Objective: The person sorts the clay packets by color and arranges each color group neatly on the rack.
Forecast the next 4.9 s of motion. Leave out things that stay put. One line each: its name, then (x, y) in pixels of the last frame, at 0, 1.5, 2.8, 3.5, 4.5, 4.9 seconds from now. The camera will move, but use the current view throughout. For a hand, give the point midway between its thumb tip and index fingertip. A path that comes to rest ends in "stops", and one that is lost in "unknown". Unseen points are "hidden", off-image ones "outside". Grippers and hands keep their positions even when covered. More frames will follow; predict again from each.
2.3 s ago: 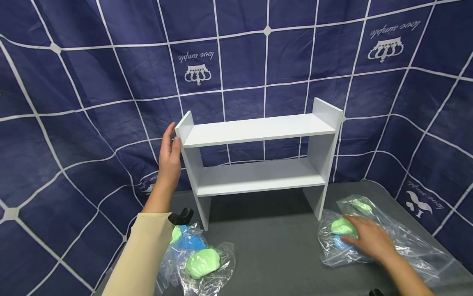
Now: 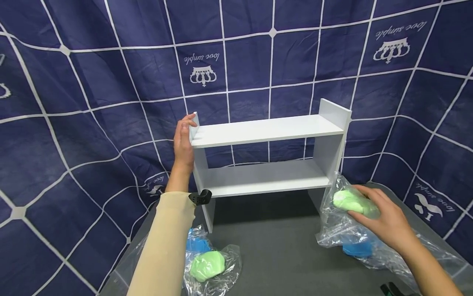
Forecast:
green clay packet in clear bag: (353, 202) (310, 105) (308, 117) stops
right hand: (352, 201) (313, 100) (322, 104) (383, 129) (372, 193) (372, 202)

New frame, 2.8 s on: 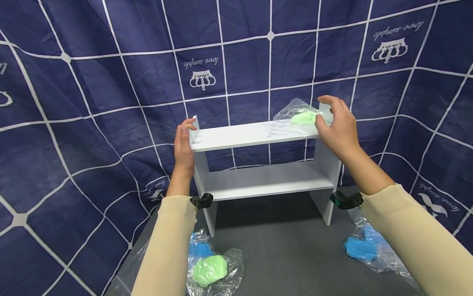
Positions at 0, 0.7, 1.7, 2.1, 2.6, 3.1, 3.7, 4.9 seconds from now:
green clay packet in clear bag: (370, 210) (370, 210) (370, 210) (372, 208) (371, 210) (372, 210) (379, 201) (405, 134)
right hand: (320, 105) (382, 129) (373, 193) (374, 203) (373, 209) (372, 211) (381, 200) (411, 131)

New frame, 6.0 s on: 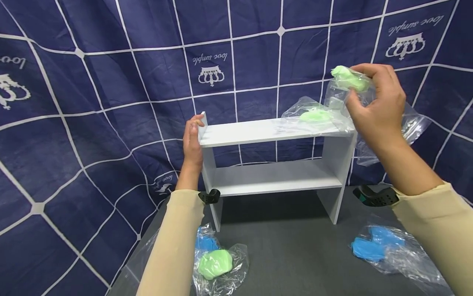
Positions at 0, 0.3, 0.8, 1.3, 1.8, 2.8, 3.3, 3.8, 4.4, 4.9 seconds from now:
green clay packet in clear bag: (350, 80) (325, 81) (294, 92) (279, 106) (273, 118) (268, 118) stops
right hand: (356, 75) (328, 77) (294, 87) (278, 102) (273, 114) (268, 100) (274, 95) (324, 89) (359, 90) (344, 98)

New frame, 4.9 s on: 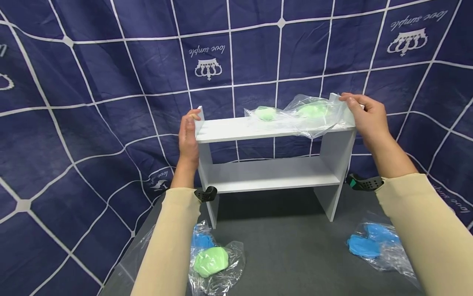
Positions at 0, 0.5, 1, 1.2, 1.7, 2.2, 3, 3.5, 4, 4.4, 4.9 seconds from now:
green clay packet in clear bag: (211, 261) (211, 261) (211, 261) (211, 261) (211, 261) (211, 261) (211, 261) (215, 264) (218, 257) (219, 234) (220, 199)
left hand: (191, 121) (191, 119) (190, 119) (189, 122) (190, 147) (205, 197) (219, 268) (218, 271) (220, 261) (222, 238) (222, 201)

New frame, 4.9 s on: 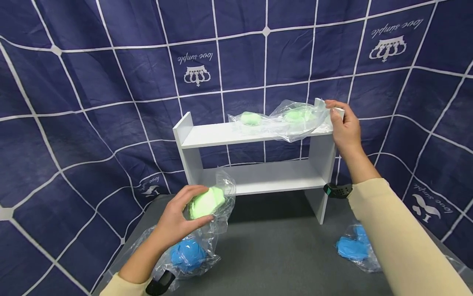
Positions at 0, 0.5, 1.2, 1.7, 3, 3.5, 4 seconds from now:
green clay packet in clear bag: (206, 203) (205, 155) (213, 114) (231, 116) (231, 127) stops
left hand: (207, 205) (204, 155) (209, 110) (228, 111) (225, 98) (221, 118) (214, 145)

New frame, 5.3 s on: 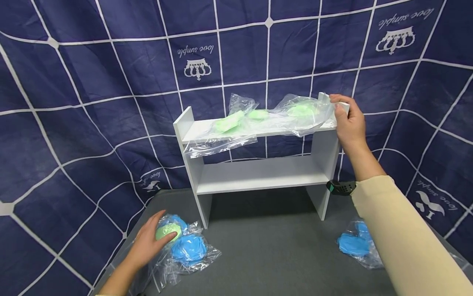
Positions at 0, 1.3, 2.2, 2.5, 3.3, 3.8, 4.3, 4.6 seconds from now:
green clay packet in clear bag: (169, 232) (168, 234) (167, 222) (169, 216) (168, 174) (173, 129) (191, 103) (199, 96)
left hand: (165, 223) (165, 237) (164, 224) (166, 217) (160, 176) (167, 126) (187, 99) (194, 92)

